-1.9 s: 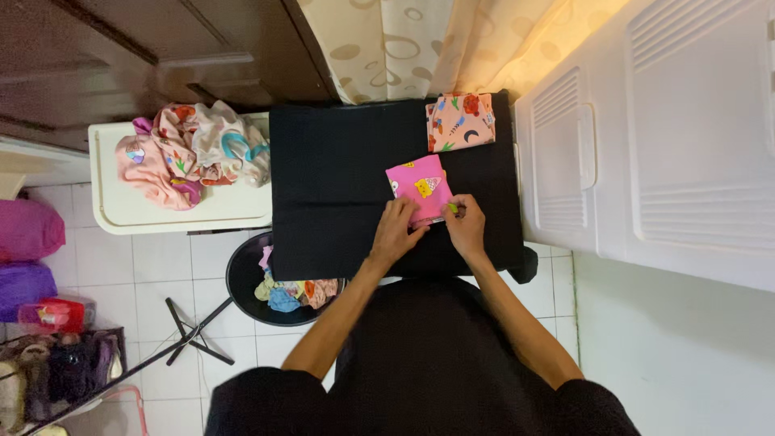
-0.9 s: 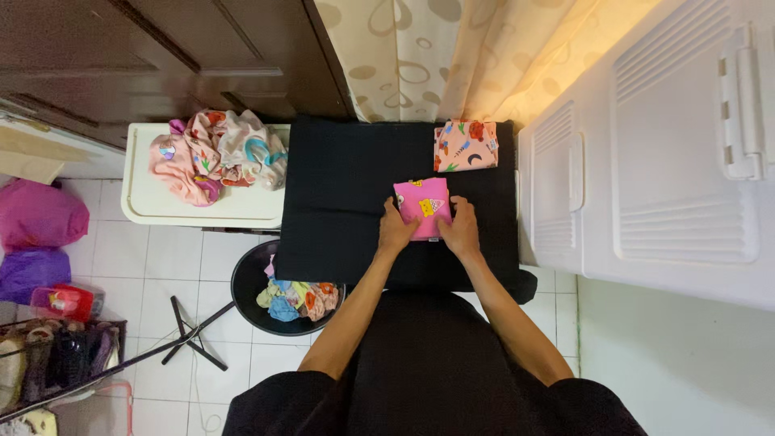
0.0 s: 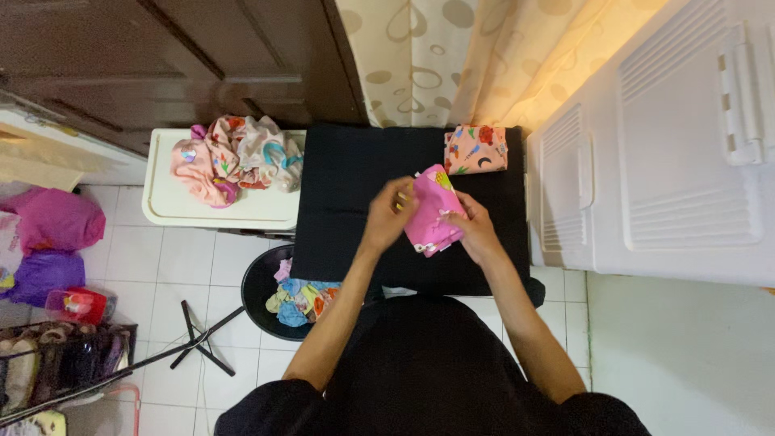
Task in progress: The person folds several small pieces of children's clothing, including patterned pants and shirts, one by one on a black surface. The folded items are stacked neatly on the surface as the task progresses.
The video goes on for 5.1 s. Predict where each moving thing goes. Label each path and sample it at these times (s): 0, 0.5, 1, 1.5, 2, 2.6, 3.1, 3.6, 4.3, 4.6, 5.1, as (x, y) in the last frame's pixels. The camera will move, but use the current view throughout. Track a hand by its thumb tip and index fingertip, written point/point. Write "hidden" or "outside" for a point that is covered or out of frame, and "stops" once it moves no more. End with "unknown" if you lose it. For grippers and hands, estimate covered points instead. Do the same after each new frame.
pink shirt with yellow collar: (434, 211) (412, 193) (407, 206) (411, 158) stops
left hand: (415, 204)/(410, 182) (393, 205)/(386, 185) (374, 188)/(362, 176) (388, 144)/(383, 125) (394, 137)/(378, 130) (355, 160)/(350, 142) (377, 162)/(370, 141) (391, 157)/(380, 133) (402, 195)/(389, 163) (358, 223)/(335, 197) (300, 247)/(283, 224)
right hand: (444, 217)/(445, 191) (417, 216)/(426, 197) (417, 211)/(425, 192) (430, 155)/(438, 147) (431, 148)/(434, 142) (472, 163)/(489, 144) (443, 181)/(460, 148) (445, 179)/(463, 144) (415, 195)/(423, 164) (375, 212)/(376, 181) (331, 231)/(336, 205)

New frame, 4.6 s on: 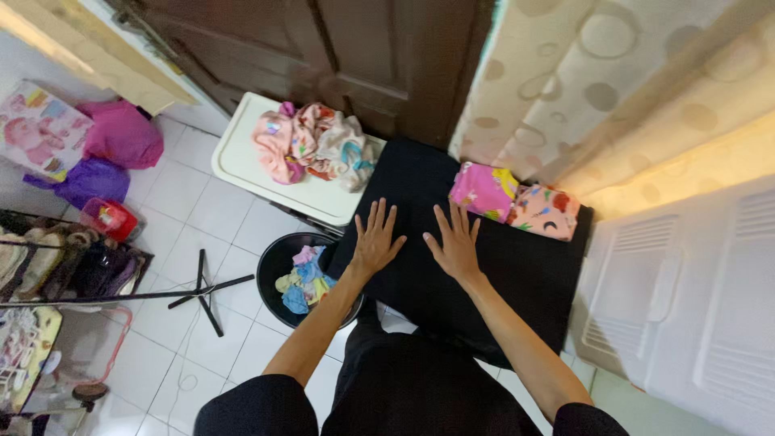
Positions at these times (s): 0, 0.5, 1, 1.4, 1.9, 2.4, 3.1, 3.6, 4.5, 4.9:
pink pants with yellow cuffs: (295, 171) (295, 171) (295, 171) (295, 171) (268, 150) (268, 135) (326, 72) (426, 129) (485, 252) (432, 254)
plain peach garment with small patch: (274, 145) (274, 145) (257, 136) (252, 129) (232, 123) (242, 139) (258, 137) stops
left hand: (405, 238)/(392, 206) (342, 238)/(335, 211) (270, 172)/(250, 156) (246, 160)/(241, 152) (233, 165)/(226, 154) (259, 184)/(257, 175) (292, 65)/(295, 37) (356, 45)/(366, 42) (555, 214)/(563, 186) (481, 248)/(479, 234)
right hand: (426, 234)/(438, 206) (377, 235)/(390, 213) (280, 173)/(272, 150) (293, 163)/(286, 141) (267, 173)/(265, 148) (279, 137)/(277, 134) (352, 28)/(343, 18) (551, 52)/(551, 65) (494, 282)/(513, 241) (450, 298)/(452, 281)

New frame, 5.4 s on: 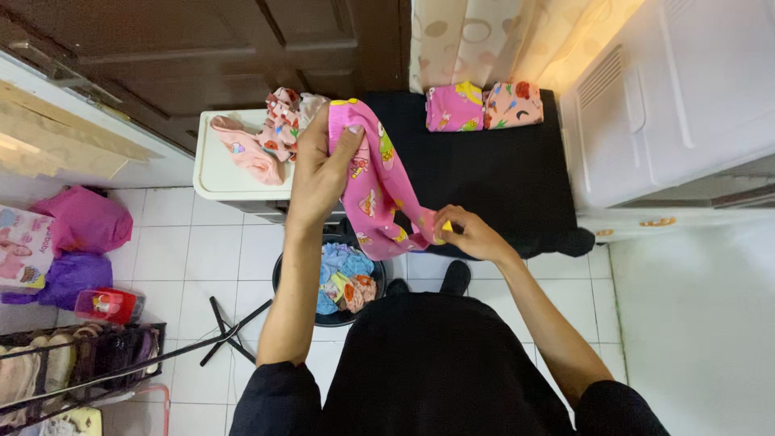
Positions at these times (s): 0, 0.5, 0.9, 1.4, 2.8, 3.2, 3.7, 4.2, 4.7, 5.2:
pink pants with yellow cuffs: (375, 188) (380, 201) (389, 207) (419, 204) (428, 176) (425, 177) (413, 179) (405, 181) (427, 177) (430, 185)
left hand: (358, 124)/(362, 121) (350, 149)/(347, 144) (347, 156)/(341, 159) (343, 150)/(343, 155) (364, 130)/(360, 133) (363, 157)/(348, 151) (357, 200)/(348, 196) (329, 191)/(333, 184) (333, 203)/(337, 187) (333, 201)/(335, 189)
right hand: (437, 236)/(434, 232) (410, 212)/(410, 202) (467, 224)/(468, 220) (546, 209)/(549, 212) (555, 168)/(568, 153) (533, 174)/(546, 160) (428, 236)/(435, 226) (476, 214)/(477, 210) (527, 223)/(527, 218) (536, 210)/(551, 202)

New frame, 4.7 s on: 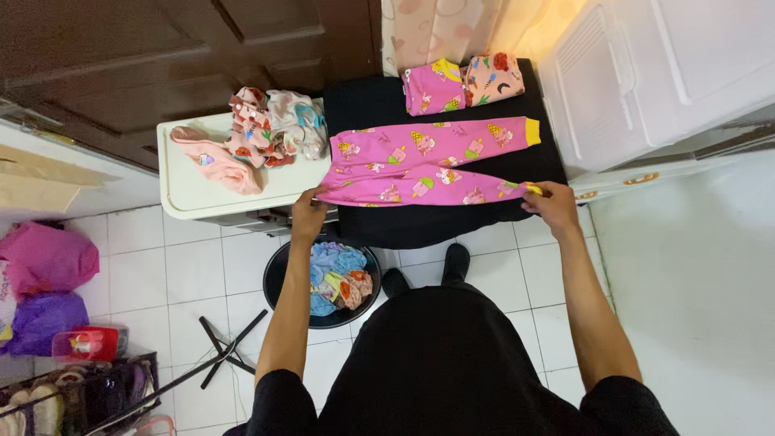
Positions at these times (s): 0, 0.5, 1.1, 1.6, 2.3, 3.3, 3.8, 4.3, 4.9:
pink pants with yellow cuffs: (418, 163) (422, 171) (439, 162) (437, 160) (439, 151) (439, 152) (442, 152) (445, 150) (431, 157)
left hand: (324, 205)/(325, 188) (323, 203)/(324, 190) (329, 184)/(329, 180) (330, 159)/(329, 163) (334, 140)/(330, 141) (450, 181)/(447, 162) (439, 186)/(441, 177) (440, 185)/(439, 181) (383, 141)/(378, 140)
right hand: (526, 195)/(525, 190) (533, 180)/(546, 170) (544, 182)/(541, 175) (540, 174)/(544, 169) (546, 124)/(546, 128) (533, 140)/(546, 134) (541, 131)/(549, 129) (549, 122)/(553, 124) (531, 134)/(539, 134)

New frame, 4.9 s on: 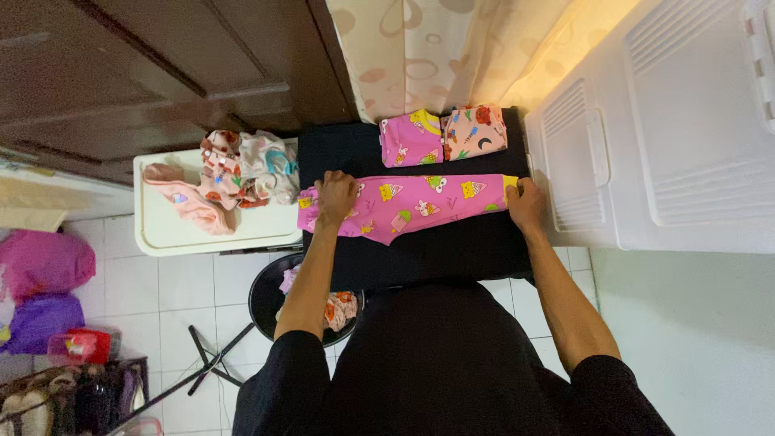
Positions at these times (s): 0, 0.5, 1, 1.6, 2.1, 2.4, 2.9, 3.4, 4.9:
pink pants with yellow cuffs: (404, 205) (404, 206) (404, 206) (407, 206) (408, 204) (384, 211) (360, 209) stops
left hand: (356, 186)/(352, 185) (356, 179)/(352, 177) (310, 198)/(299, 199) (319, 198)/(298, 188) (390, 220)/(370, 191) (395, 218)/(374, 190) (365, 207)/(366, 203) (345, 198)/(345, 195) (328, 205)/(310, 198)
right hand: (508, 186)/(517, 186) (510, 191)/(517, 193) (508, 187)/(521, 181) (504, 187)/(523, 174) (501, 179)/(512, 165) (441, 189)/(449, 171) (365, 234)/(360, 207) (394, 233)/(392, 212) (402, 204)/(409, 201)

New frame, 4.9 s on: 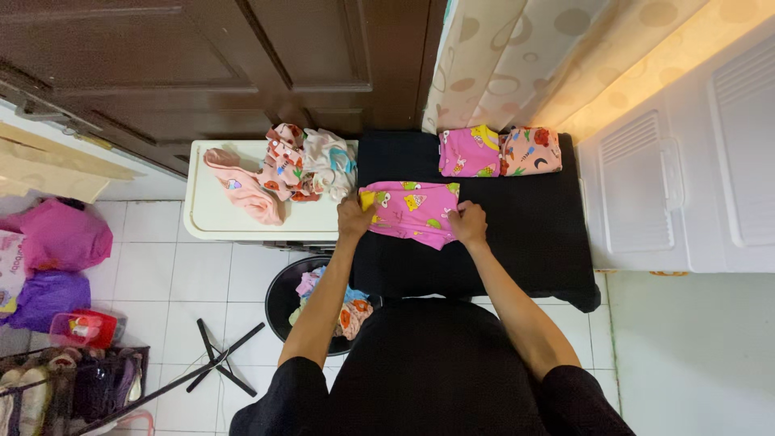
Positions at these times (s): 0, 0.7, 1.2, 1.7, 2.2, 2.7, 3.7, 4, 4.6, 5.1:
pink pants with yellow cuffs: (412, 212) (459, 223) (471, 230) (472, 226) (472, 225) (472, 225) (466, 225) (468, 226) (451, 214) (448, 219)
left hand: (377, 203)/(360, 195) (417, 212)/(406, 216) (430, 221)/(413, 218) (433, 213)/(417, 212) (452, 223)/(448, 208) (461, 237)/(447, 209) (509, 270)/(511, 235) (493, 253)/(486, 224) (438, 215)/(437, 209) (422, 222)/(430, 211)
right hand: (450, 211)/(456, 210) (510, 215)/(516, 206) (521, 225)/(531, 215) (518, 202)/(523, 189) (485, 219)/(486, 198) (483, 234)/(499, 202) (511, 230)/(522, 222) (509, 229)/(515, 226) (440, 231)/(446, 226) (434, 241)/(441, 217)

